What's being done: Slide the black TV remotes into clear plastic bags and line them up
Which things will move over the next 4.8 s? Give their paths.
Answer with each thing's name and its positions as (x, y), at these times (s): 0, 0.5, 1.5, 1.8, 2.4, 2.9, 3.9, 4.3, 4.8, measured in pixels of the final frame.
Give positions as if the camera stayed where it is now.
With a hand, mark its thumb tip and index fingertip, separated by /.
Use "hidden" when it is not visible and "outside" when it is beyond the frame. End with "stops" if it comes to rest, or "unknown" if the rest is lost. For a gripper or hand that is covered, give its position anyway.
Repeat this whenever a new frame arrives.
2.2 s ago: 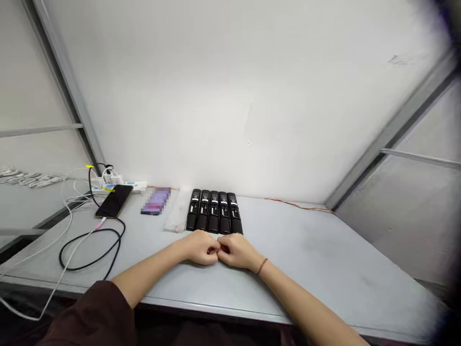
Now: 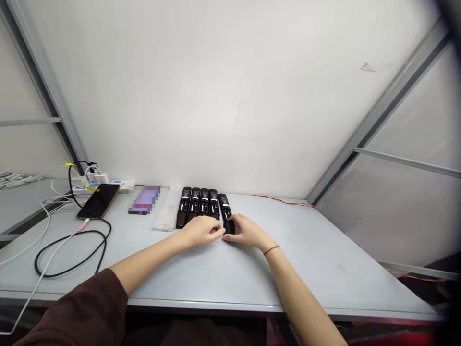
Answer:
black TV remote: (226, 210) (226, 207) (239, 211) (226, 209) (193, 202) (196, 203) (196, 200) (199, 205) (211, 200)
black battery cover: (230, 227) (242, 227) (245, 228) (244, 226) (198, 214) (197, 220) hidden hidden hidden
left hand: (223, 231)/(217, 237) (235, 214)/(230, 210) (242, 216)/(240, 211) unknown
right hand: (226, 237)/(228, 222) (237, 234)/(240, 227) (242, 236)/(243, 227) (240, 234)/(241, 225) (199, 223)/(198, 204) (197, 230)/(194, 213) (199, 223)/(199, 202) (210, 210)/(210, 200) (228, 197)/(223, 196)

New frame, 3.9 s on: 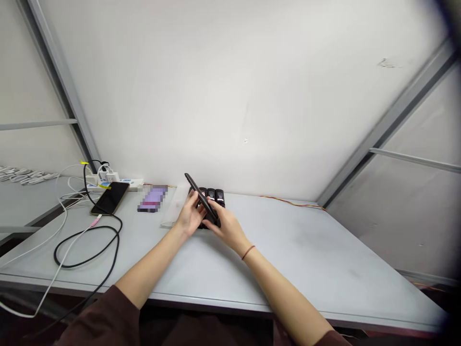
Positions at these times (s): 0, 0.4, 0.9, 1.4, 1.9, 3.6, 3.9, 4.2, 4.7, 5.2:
black TV remote: (202, 199) (205, 204) (217, 199) (222, 204) (212, 197) (220, 218) (214, 223) (211, 226) (211, 226) (207, 213)
clear plastic bag: (174, 205) (174, 205) (174, 205) (174, 205) (174, 205) (180, 180) (179, 187) (177, 186) (194, 186) (199, 191)
left hand: (197, 192)/(200, 191) (195, 190)/(194, 189) (208, 198)/(205, 192) (220, 214)/(219, 197) (207, 201)/(210, 198) (179, 179)/(176, 179) (180, 185)/(177, 185) (180, 185)/(173, 188) (189, 185)/(197, 184) (197, 190)/(204, 190)
right hand: (206, 222)/(206, 201) (217, 209)/(216, 200) (235, 197)/(230, 196) (236, 197)/(228, 200) (225, 204)/(229, 204) (211, 217)/(214, 218) (207, 225)/(209, 224) (203, 229)/(205, 229) (207, 211)/(204, 221) (212, 210)/(211, 210)

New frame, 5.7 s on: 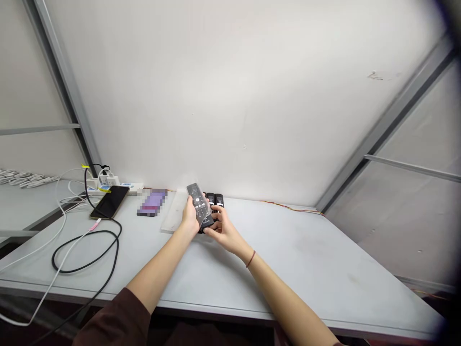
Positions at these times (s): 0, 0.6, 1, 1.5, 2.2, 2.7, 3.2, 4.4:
black TV remote: (200, 206) (194, 210) (197, 208) (202, 206) (204, 200) (206, 202) (211, 205) (257, 209)
clear plastic bag: (200, 205) (195, 215) (200, 219) (204, 212) (204, 208) (206, 204) (211, 206) (257, 209)
left hand: (191, 195)/(203, 195) (184, 192)/(196, 190) (190, 194)/(201, 193) (201, 200)/(206, 196) (206, 197)/(207, 190) (207, 198)/(210, 192) (212, 200)/(215, 196) (218, 212)/(221, 209)
right hand: (206, 230)/(209, 209) (203, 235)/(196, 225) (205, 230)/(200, 218) (213, 223)/(205, 218) (208, 240)/(198, 230) (210, 241)/(200, 229) (213, 229)/(209, 233) (262, 212)/(261, 214)

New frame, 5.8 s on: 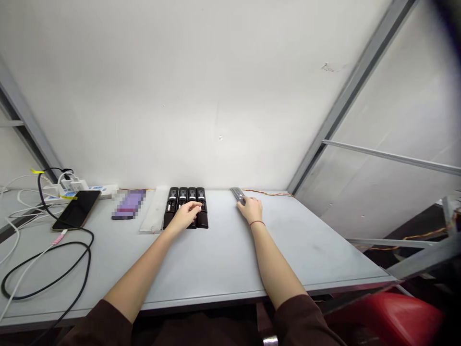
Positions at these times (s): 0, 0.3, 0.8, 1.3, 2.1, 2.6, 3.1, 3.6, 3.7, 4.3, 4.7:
black TV remote: (202, 202) (202, 202) (205, 207) (209, 204) (204, 198) (182, 201) (180, 202) (185, 203) (185, 204) (177, 205) (185, 200)
black battery cover: (202, 220) (202, 220) (206, 225) (223, 220) (220, 217) (187, 215) (183, 218) (186, 219) (186, 219) hidden hidden
left hand: (199, 208)/(202, 206) (195, 206)/(198, 209) (206, 204)/(204, 207) (212, 209)/(209, 201) (212, 200)/(207, 195) (178, 197)/(180, 191) (176, 197)/(183, 193) (181, 198)/(185, 200) (182, 198)/(185, 201) (179, 197)/(176, 193) (175, 193)/(175, 194)
right hand: (240, 203)/(243, 198) (210, 212)/(211, 204) (204, 236)/(208, 222) (221, 227)/(222, 218) (219, 223)/(221, 218) (189, 223)/(185, 205) (183, 227)/(180, 213) (183, 234)/(186, 203) (184, 232)/(186, 202) (190, 213)/(187, 203) (203, 206)/(200, 196)

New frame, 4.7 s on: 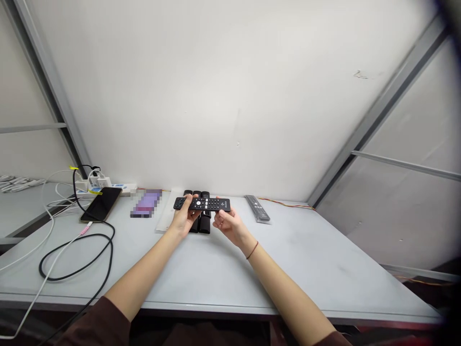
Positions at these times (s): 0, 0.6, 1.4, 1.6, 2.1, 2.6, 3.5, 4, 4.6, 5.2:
black TV remote: (202, 204) (215, 209) (207, 209) (208, 211) (211, 218) (214, 217) (207, 226) (205, 230) (203, 229) (193, 207)
clear plastic bag: (167, 211) (167, 211) (167, 211) (167, 211) (167, 211) (171, 211) (168, 202) (169, 199) (187, 201) (192, 208)
left hand: (192, 196)/(191, 197) (215, 217)/(214, 207) (202, 205)/(203, 200) (202, 207)/(205, 202) (206, 211)/(209, 205) (177, 201)/(177, 200) (163, 196)/(169, 189) (163, 196)/(170, 189) (184, 200)/(197, 199) (185, 199)/(198, 199)
right hand: (219, 211)/(217, 201) (231, 199)/(224, 206) (205, 226)/(208, 214) (205, 222)/(207, 215) (203, 222)/(204, 213) (208, 216)/(210, 216) (204, 232)/(206, 230) (201, 235)/(203, 233) (203, 217)/(200, 217) (201, 234)/(199, 206)

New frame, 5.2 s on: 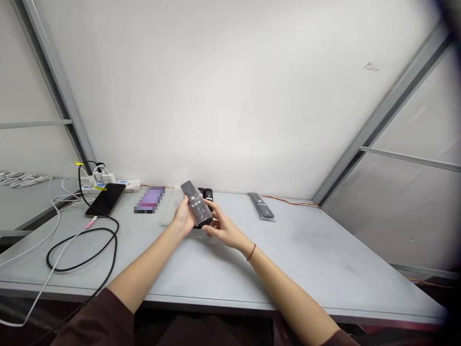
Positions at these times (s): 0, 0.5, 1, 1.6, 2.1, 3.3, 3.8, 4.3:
black TV remote: (196, 203) (191, 208) (194, 205) (193, 201) (198, 201) (239, 203) (250, 202) (251, 201)
clear plastic bag: (196, 203) (195, 216) (198, 214) (195, 209) (199, 203) (241, 203) (252, 202) (254, 200)
left hand: (188, 195)/(201, 194) (181, 193)/(196, 192) (185, 194)/(198, 194) (193, 194)/(200, 191) (199, 196)/(206, 194) (243, 209)/(242, 209) (259, 211)/(256, 207) (263, 217)/(260, 211)
right hand: (204, 229)/(203, 201) (202, 231)/(195, 222) (203, 224)/(199, 211) (210, 233)/(198, 222) (207, 238)/(195, 231) (260, 208)/(265, 202) (260, 208)/(262, 205) (260, 207)/(261, 205)

